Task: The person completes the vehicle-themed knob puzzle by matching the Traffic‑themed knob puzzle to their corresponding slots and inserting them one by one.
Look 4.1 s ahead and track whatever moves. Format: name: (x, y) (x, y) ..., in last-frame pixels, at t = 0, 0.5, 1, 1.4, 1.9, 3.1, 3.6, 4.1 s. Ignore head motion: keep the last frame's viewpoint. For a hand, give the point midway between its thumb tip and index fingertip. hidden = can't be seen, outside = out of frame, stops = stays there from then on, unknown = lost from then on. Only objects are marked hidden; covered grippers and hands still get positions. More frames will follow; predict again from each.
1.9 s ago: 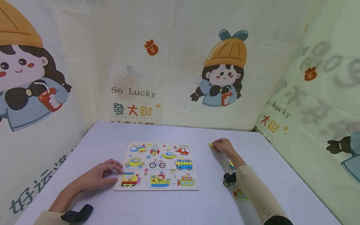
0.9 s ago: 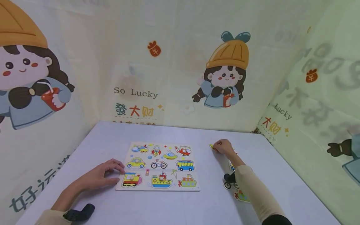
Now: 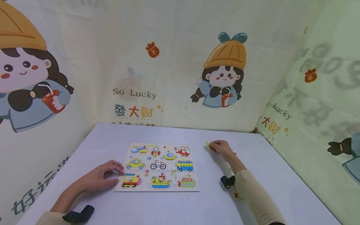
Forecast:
yellow and blue UFO puzzle piece: (209, 146) (203, 145) (197, 146) (191, 147) (183, 150) (170, 155) stops
right hand: (211, 146) (204, 146) (197, 146) (192, 147) (184, 150) (171, 154) (169, 155) (168, 156)

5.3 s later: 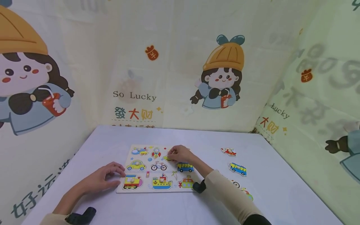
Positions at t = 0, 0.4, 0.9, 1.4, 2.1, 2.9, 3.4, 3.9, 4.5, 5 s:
right hand: (167, 158) (168, 157) (169, 158) (174, 160) (180, 165) (196, 164) (209, 164) (220, 162) (233, 163) (237, 163)

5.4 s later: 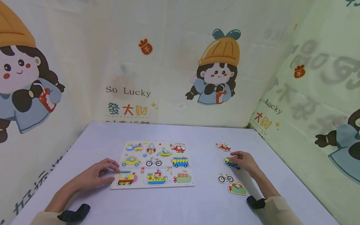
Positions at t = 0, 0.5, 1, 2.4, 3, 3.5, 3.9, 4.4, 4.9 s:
blue and yellow bus puzzle piece: (231, 164) (231, 164) (230, 163) (213, 164) (202, 164) (192, 164) (189, 163) (182, 162) (180, 163)
right hand: (231, 159) (230, 161) (230, 161) (211, 161) (199, 161) (189, 161) (185, 161) (179, 160) (176, 161)

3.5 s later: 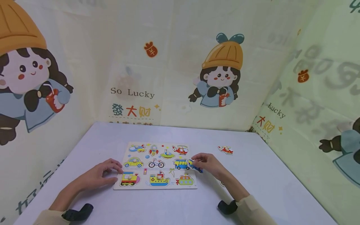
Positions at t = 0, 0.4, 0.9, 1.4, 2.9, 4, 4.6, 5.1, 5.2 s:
blue and yellow bus puzzle piece: (195, 166) (191, 165) (185, 164) stops
right hand: (192, 163) (188, 163) (182, 162) (178, 163) (188, 155) (206, 151) (216, 149) (223, 148) (225, 148)

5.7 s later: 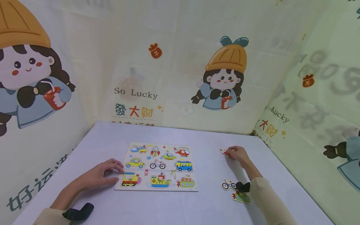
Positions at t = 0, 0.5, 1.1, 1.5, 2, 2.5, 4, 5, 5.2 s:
red helicopter puzzle piece: (225, 153) (224, 152) (224, 152) (225, 152) (221, 152) (215, 151) (191, 151) (181, 151) (180, 151)
right hand: (229, 152) (228, 154) (229, 155) (230, 155) (225, 154) (217, 153) (193, 153) (183, 153) (182, 153)

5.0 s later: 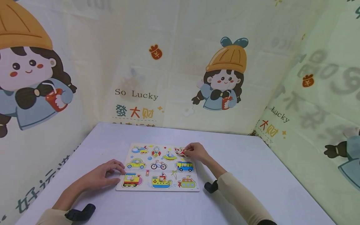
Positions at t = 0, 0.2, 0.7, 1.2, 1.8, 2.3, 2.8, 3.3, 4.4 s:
right hand: (184, 153) (183, 153) (182, 153) (181, 153) (181, 154) (183, 154) (185, 158) (188, 161) (215, 172)

